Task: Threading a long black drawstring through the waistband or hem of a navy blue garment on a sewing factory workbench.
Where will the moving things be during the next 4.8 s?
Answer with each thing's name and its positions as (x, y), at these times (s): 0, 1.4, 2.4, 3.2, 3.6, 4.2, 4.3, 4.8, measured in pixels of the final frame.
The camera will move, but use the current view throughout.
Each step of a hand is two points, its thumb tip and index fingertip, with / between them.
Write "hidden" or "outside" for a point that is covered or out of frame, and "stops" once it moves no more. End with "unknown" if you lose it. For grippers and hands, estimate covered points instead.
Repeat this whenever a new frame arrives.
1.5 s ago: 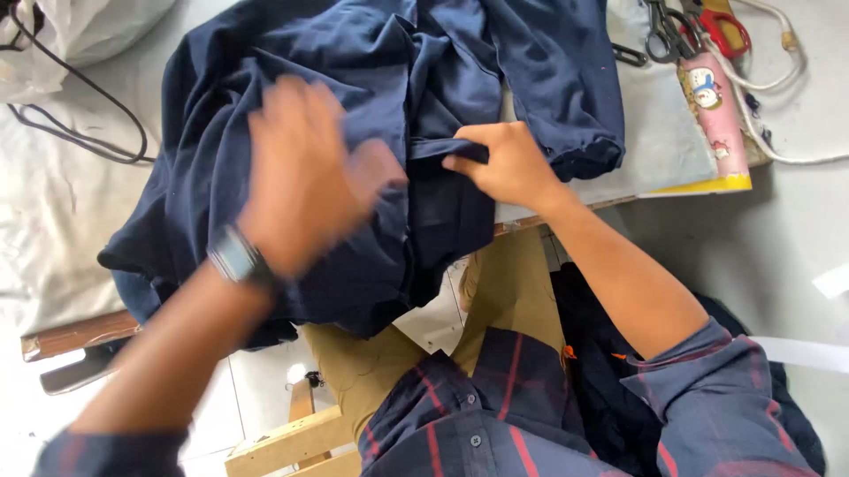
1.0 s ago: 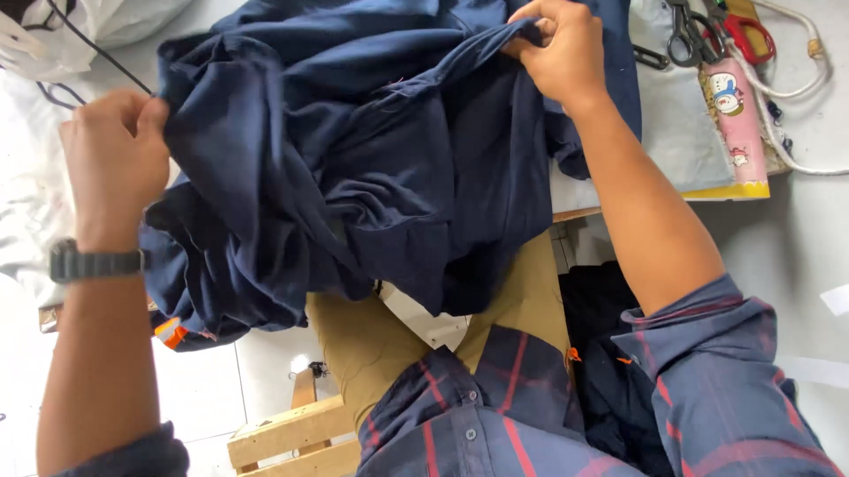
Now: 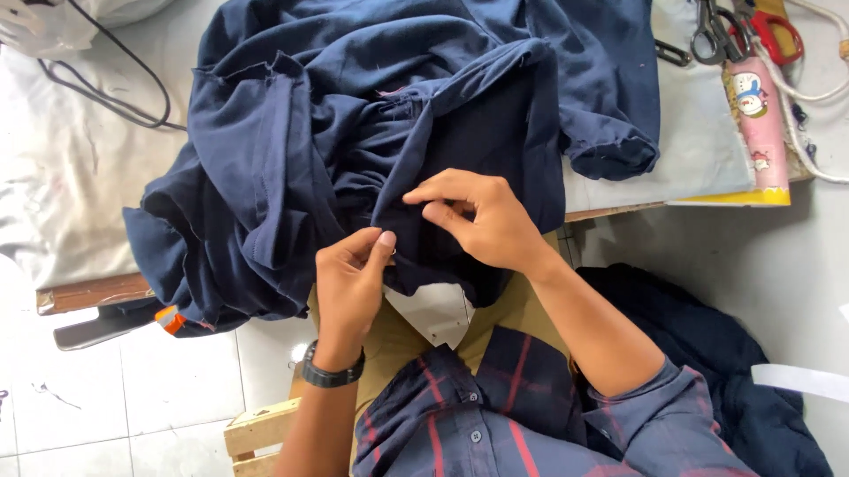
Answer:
navy blue hoodie: (391, 146) (368, 127) (376, 121) stops
black drawstring: (153, 86) (153, 86) (351, 234) (449, 260) (333, 176) (303, 157) (300, 172) (397, 214)
white plastic bag of cords: (73, 16) (73, 16) (73, 16) (73, 16) (73, 16) outside outside outside
left hand: (388, 235)/(395, 238) outside/(179, 27) (462, 279)/(466, 271) (329, 171)/(324, 187) (468, 272)/(450, 279) (196, 6)/outside outside (134, 15)/outside
right hand: (423, 206)/(404, 195) (469, 192)/(447, 194) (473, 277)/(437, 279) (668, 207)/(639, 240) (397, 182)/(371, 213) (331, 168)/(344, 213) (333, 189)/(359, 240) (457, 243)/(476, 291)

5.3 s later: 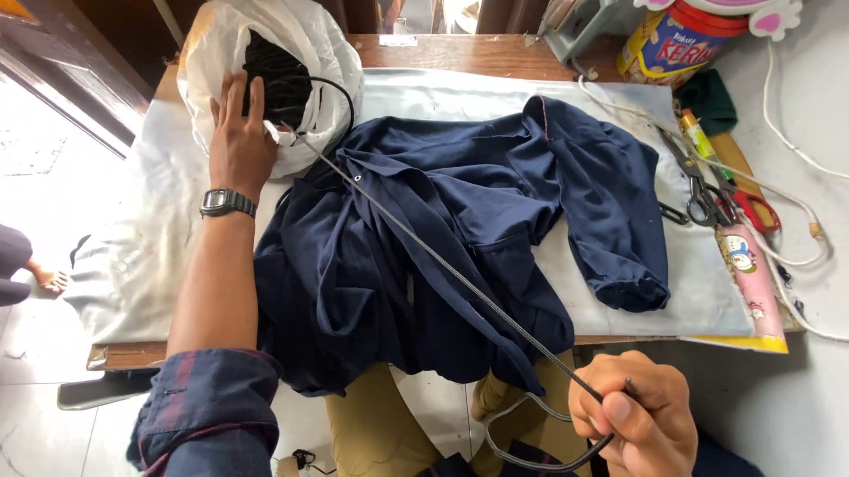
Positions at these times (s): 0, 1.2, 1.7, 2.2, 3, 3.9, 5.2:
black drawstring: (537, 344) (437, 300) (431, 301) (461, 316) (416, 292) (575, 411) (622, 383)
white plastic bag of cords: (269, 82) (274, 82) (277, 80) (304, 90) (265, 94) (218, 88) (279, 146)
left hand: (253, 132)/(257, 79) (262, 138)/(264, 109) (267, 99)/(276, 112) (289, 77)/(305, 100) (371, 185)/(367, 179) (210, 143)/(191, 120) (333, 260)/(284, 195)
right hand: (609, 395)/(601, 432) (463, 333)/(460, 355) (450, 328)/(447, 340) (446, 312)/(439, 303) (412, 297)/(413, 315) (603, 437)/(611, 451) (718, 427)/(734, 416)

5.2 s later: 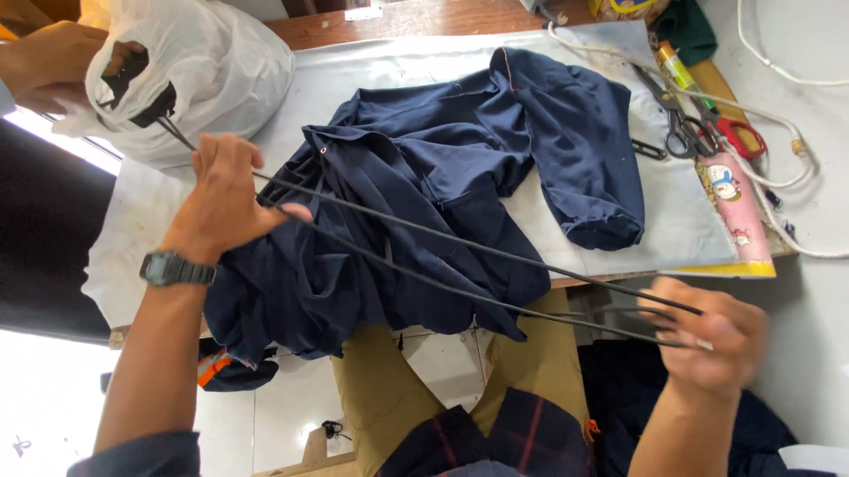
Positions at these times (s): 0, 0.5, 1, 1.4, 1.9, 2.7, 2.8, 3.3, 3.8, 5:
black drawstring: (557, 298) (496, 285) (448, 331) (491, 397) (562, 357) (460, 350) (460, 344) (456, 346) (453, 342) (448, 342)
black drawstring: (318, 195) (214, 224) stops
left hand: (307, 226)/(254, 170) (585, 398)/(549, 367) (540, 371)/(517, 383) (609, 473)/outside (587, 474)/outside (340, 154)/(340, 160) (358, 176)/(355, 182) (425, 236)/(420, 219) (430, 241)/(425, 220) (423, 233)/(426, 224)
right hand: (679, 342)/(691, 328) (530, 318)/(522, 313) (516, 348)/(497, 341) (481, 381)/(451, 385) (640, 208)/(608, 224) (522, 274)/(493, 272) (497, 277)/(483, 265) (435, 220)/(430, 224) stops

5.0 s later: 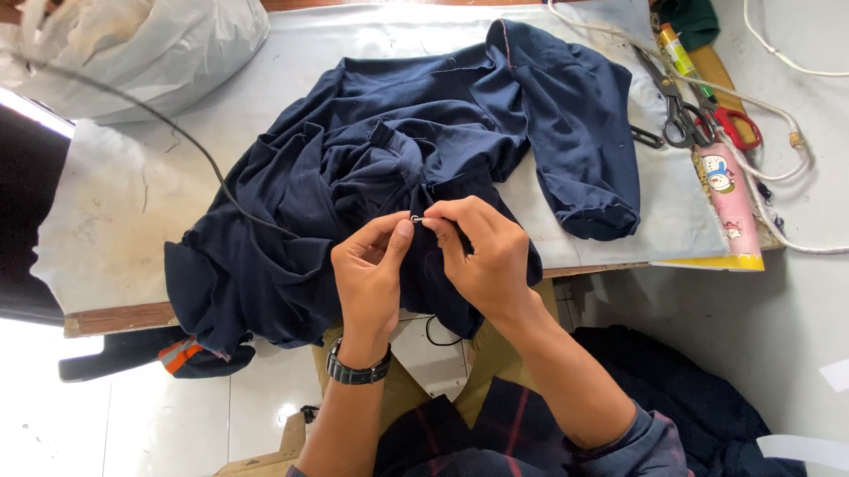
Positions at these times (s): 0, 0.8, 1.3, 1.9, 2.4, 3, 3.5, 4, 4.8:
black drawstring: (438, 337) (438, 332) (433, 333) (432, 333) (427, 335) (427, 334) (428, 332) (421, 326) (419, 319)
left hand: (412, 218)/(415, 208) (422, 225)/(421, 209) (410, 223)/(412, 213) (421, 220)/(413, 217) (415, 219)/(415, 214) (416, 224)/(422, 225) (411, 226)/(420, 230) (410, 226)/(415, 221) (409, 226)/(412, 213)
right hand: (426, 210)/(423, 216) (424, 213)/(426, 215) (418, 211)/(421, 221) (422, 208)/(421, 225) (426, 215)/(419, 216) (418, 208)/(424, 221) (418, 213)/(410, 234) (411, 220)/(413, 231) (425, 207)/(428, 216)

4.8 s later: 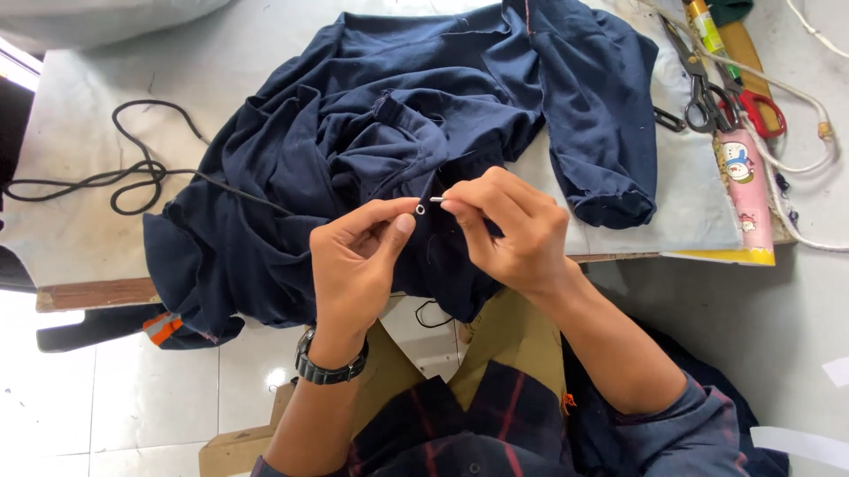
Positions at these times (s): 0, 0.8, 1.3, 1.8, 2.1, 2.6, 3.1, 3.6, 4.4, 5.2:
navy blue hoodie: (401, 148) (396, 150) (394, 151) (395, 151) (391, 151) (388, 150) (391, 152) (402, 171) (390, 173) (391, 170)
black drawstring: (427, 315) (422, 318) (431, 325) (429, 327) (419, 322) (421, 314) (419, 309) (434, 295) (456, 273) (459, 273)
left hand: (417, 210)/(421, 197) (425, 209)/(433, 204) (429, 207)/(430, 195) (443, 222)/(431, 206) (408, 203)/(413, 197) (395, 205)/(404, 203) (361, 228)/(360, 210) (273, 381)/(270, 314) (431, 270)/(427, 269) (435, 266)/(445, 261)
right hand: (439, 192)/(440, 201) (447, 201)/(447, 212) (440, 204)/(441, 211) (438, 187)/(445, 208) (429, 188)/(431, 193) (430, 193)/(405, 181) (452, 177)/(457, 182) (541, 118)/(536, 130) (440, 262)/(430, 257) (458, 267)/(457, 273)

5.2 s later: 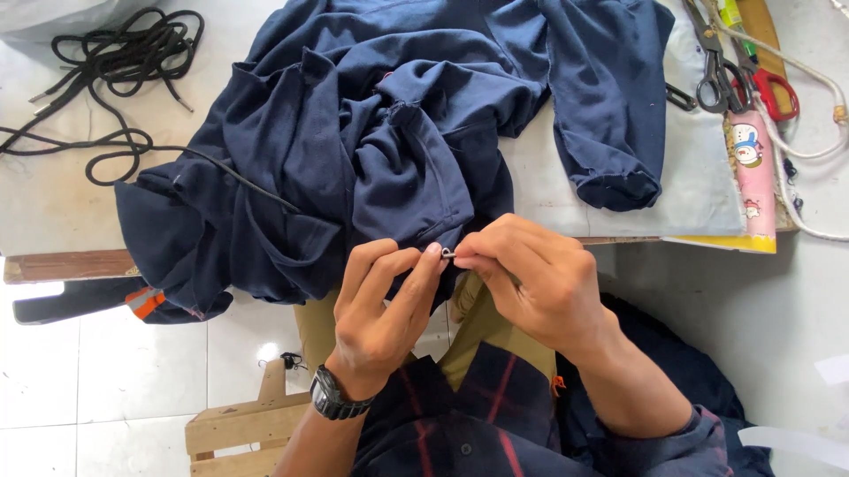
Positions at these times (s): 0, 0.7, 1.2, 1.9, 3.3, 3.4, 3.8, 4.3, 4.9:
left hand: (431, 246)/(441, 242) (432, 242)/(435, 240) (428, 246)/(433, 245) (430, 247)/(431, 246) (435, 245)/(436, 247) (432, 244)/(434, 245) (430, 245)/(435, 246) (440, 254)/(440, 251) (441, 264)/(443, 269)
right hand: (455, 248)/(454, 254) (451, 229)/(440, 240) (442, 233)/(443, 249) (455, 236)/(436, 251) (467, 237)/(445, 253) (464, 244)/(444, 254) (458, 244)/(443, 249) (449, 256)/(449, 256) (471, 243)/(449, 273)

